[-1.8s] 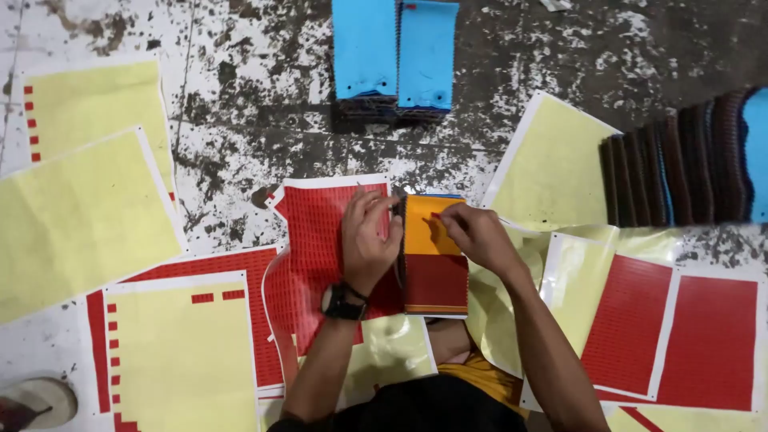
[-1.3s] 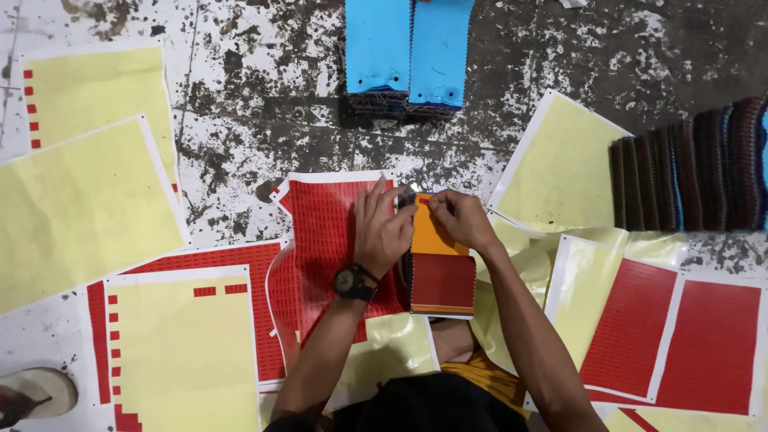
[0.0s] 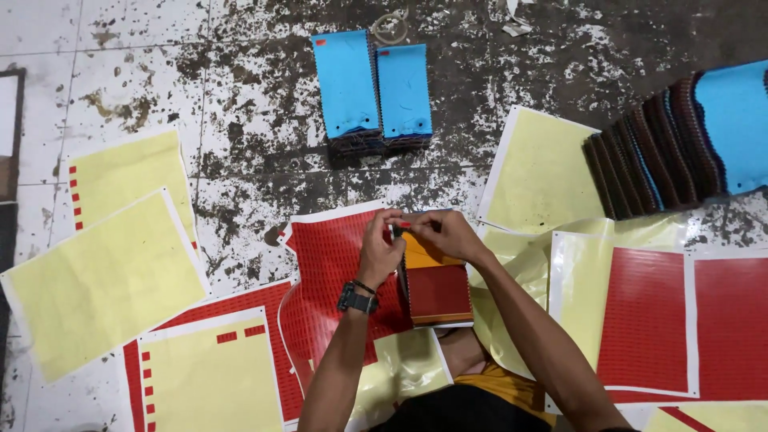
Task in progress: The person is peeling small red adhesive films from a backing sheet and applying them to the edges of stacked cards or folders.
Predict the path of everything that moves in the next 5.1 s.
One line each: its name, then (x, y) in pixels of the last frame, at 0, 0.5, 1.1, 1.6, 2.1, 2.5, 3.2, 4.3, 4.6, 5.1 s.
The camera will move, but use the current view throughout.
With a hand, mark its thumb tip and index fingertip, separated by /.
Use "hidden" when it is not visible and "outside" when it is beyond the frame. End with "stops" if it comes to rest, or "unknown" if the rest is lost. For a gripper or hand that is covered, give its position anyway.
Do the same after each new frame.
left hand: (400, 243)/(403, 214) (398, 243)/(399, 212) (393, 235)/(403, 225) (389, 235)/(394, 222) (383, 233)/(380, 230) (401, 232)/(398, 223) (392, 231)/(402, 224) (397, 236)/(399, 211) (391, 238)/(399, 221) (397, 236)/(405, 226)
right hand: (415, 231)/(413, 228) (413, 229)/(413, 226) (413, 225)/(414, 223) (419, 218)/(417, 214) (421, 226)/(422, 223) (416, 236)/(415, 232) (411, 223)/(410, 224) (414, 236)/(412, 230) (414, 225)/(413, 224) (420, 225)/(423, 203)

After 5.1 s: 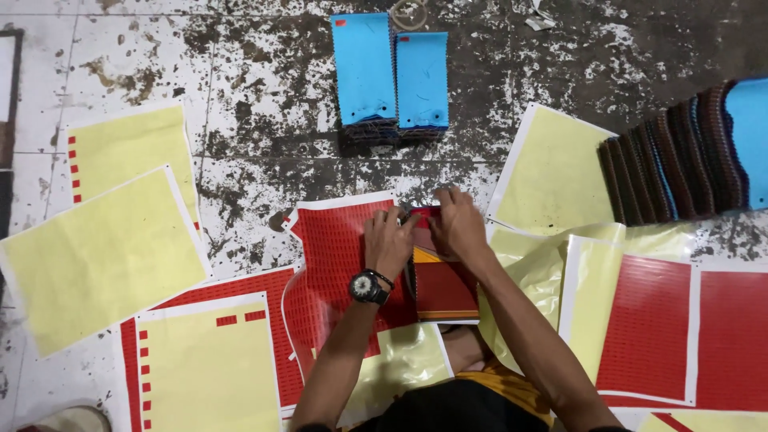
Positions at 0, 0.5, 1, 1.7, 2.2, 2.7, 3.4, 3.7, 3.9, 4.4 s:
small red sticker: hidden (389, 255) (407, 257) hidden hidden (392, 250) (434, 225) (430, 222) (427, 220) (422, 216)
left hand: (408, 230)/(417, 220) (390, 223)/(394, 207) (414, 218)/(420, 203) (401, 224)/(409, 221) (407, 230)/(421, 217) (401, 214)/(404, 202) (394, 205)/(401, 192) (399, 221)/(408, 220) (407, 223)/(418, 220) (400, 226)/(410, 218)
right hand: (432, 220)/(435, 198) (439, 237)/(441, 231) (423, 247)/(417, 243) (431, 221)/(429, 220) (438, 220)/(436, 206) (435, 259)/(434, 245) (439, 232)/(437, 231) (433, 222)/(430, 222) (429, 219)/(426, 218) (442, 213)/(439, 213)

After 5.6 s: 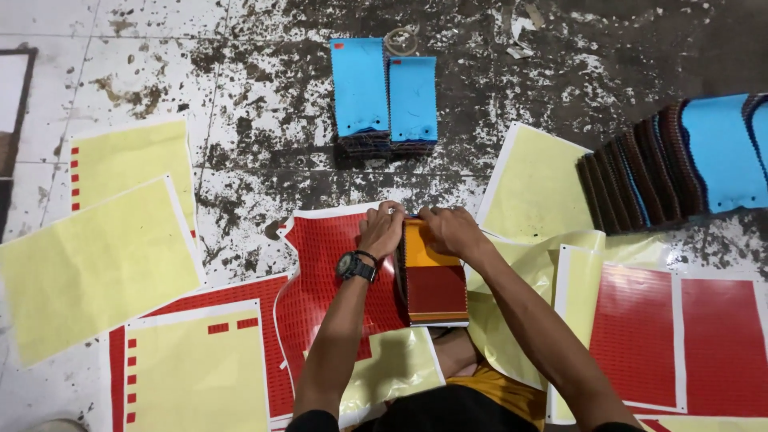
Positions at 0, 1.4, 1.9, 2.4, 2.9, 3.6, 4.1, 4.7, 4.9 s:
partly peeled red sticker sheet with yellow backing: (619, 334) (619, 334) (613, 344) (579, 336) (594, 335) (600, 337) (607, 340) (620, 337) (620, 337)
small red sticker: hidden hidden hidden hidden hidden hidden (573, 273) (579, 260) (590, 261)
left hand: (398, 217)/(402, 234) (424, 239)/(418, 229) (587, 302)/(557, 251) (560, 299)/(566, 271) (573, 288)/(571, 270) (574, 285)/(574, 254) (574, 282)/(562, 250) (574, 286)/(571, 245) (587, 287)/(578, 240)
right hand: (431, 246)/(425, 220) (460, 315)/(460, 288) (589, 318)/(598, 307) (587, 281)/(595, 280) (585, 281)/(588, 283) (577, 278)/(584, 280) (579, 274)/(590, 274) (582, 283)/(587, 278) (586, 297)/(587, 281)

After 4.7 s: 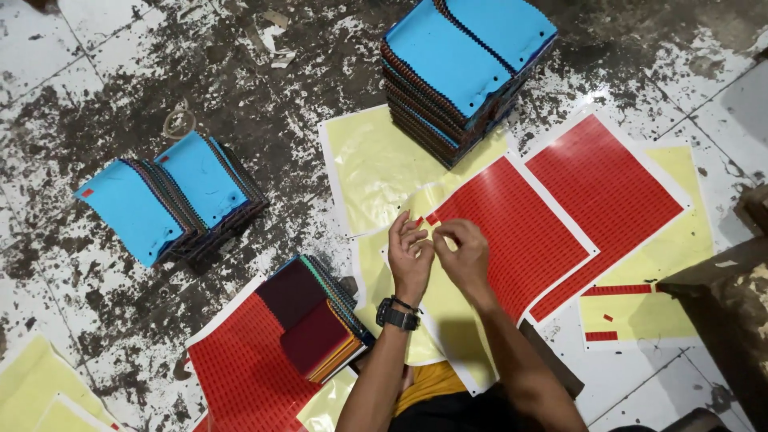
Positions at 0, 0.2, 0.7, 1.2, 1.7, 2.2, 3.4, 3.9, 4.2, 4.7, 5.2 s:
small red sticker: (408, 214) (410, 208) (393, 216) (397, 210) (378, 218) (320, 233) hidden (268, 293) hidden hidden hidden
small red sticker: (419, 222) (424, 219) (400, 222) (417, 223) (399, 229) (331, 231) hidden hidden hidden hidden (261, 306)
small red sticker: hidden hidden (416, 235) (413, 237) (409, 240) (345, 236) hidden hidden hidden hidden hidden
left hand: (430, 247)/(405, 214) (435, 243)/(405, 208) (421, 243)/(390, 217) (432, 245)/(396, 210) (412, 247)/(379, 220) (320, 261)/(320, 235) (222, 318)/(230, 300) (253, 322)/(253, 308) (260, 316)/(262, 303) (251, 325)/(236, 307) (261, 325)/(244, 301)
right hand: (437, 238)/(436, 233) (447, 249)/(439, 234) (430, 225)/(436, 224) (442, 249)/(432, 239) (429, 226)/(432, 223) (359, 299)/(370, 295) (261, 299)/(259, 297) (277, 290)/(276, 292) (284, 290)/(270, 272) (270, 291)/(278, 290) (268, 307)/(268, 299)

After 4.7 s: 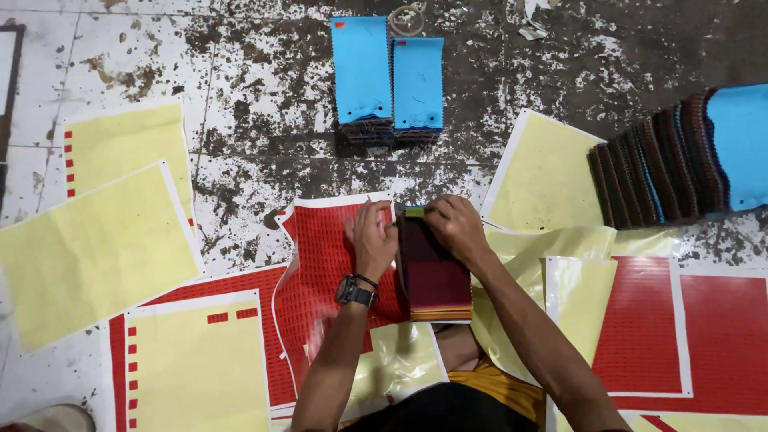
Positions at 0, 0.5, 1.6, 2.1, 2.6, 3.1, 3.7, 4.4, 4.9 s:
left hand: (388, 229)/(389, 205) (401, 236)/(406, 207) (395, 226)/(407, 219) (385, 229)/(393, 213) (393, 229)/(403, 210) (397, 229)/(406, 211) (397, 229)/(410, 219) (387, 224)/(392, 205) (394, 226)/(406, 212)
right hand: (424, 215)/(428, 218) (419, 226)/(419, 219) (419, 215)/(419, 219) (425, 211)/(429, 217) (419, 226)/(416, 221) (422, 223)/(421, 223) (421, 222)/(422, 218) (422, 235)/(419, 226) (422, 223)/(417, 222)

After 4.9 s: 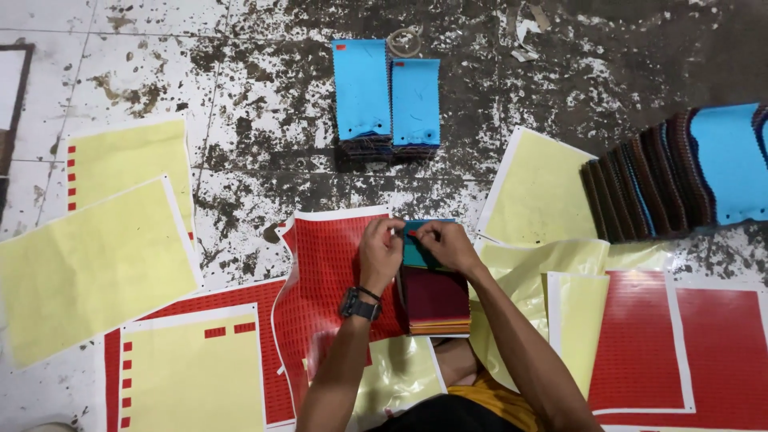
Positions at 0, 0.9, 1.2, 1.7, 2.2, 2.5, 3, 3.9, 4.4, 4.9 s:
left hand: (393, 240)/(404, 227) (393, 242)/(405, 229) (382, 225)/(385, 213) (411, 215)/(422, 215) (416, 214)/(420, 213) (421, 215)/(419, 212) (422, 217)/(416, 211) (397, 237)/(409, 232) (390, 236)/(403, 226) (417, 250)/(421, 248)
right hand: (420, 237)/(415, 236) (430, 229)/(427, 222) (430, 258)/(431, 247) (418, 254)/(414, 252) (415, 258)/(414, 254) (414, 256)/(414, 253) (416, 259)/(415, 259) (417, 239)/(415, 238) (437, 231)/(435, 231) (441, 276)/(445, 270)

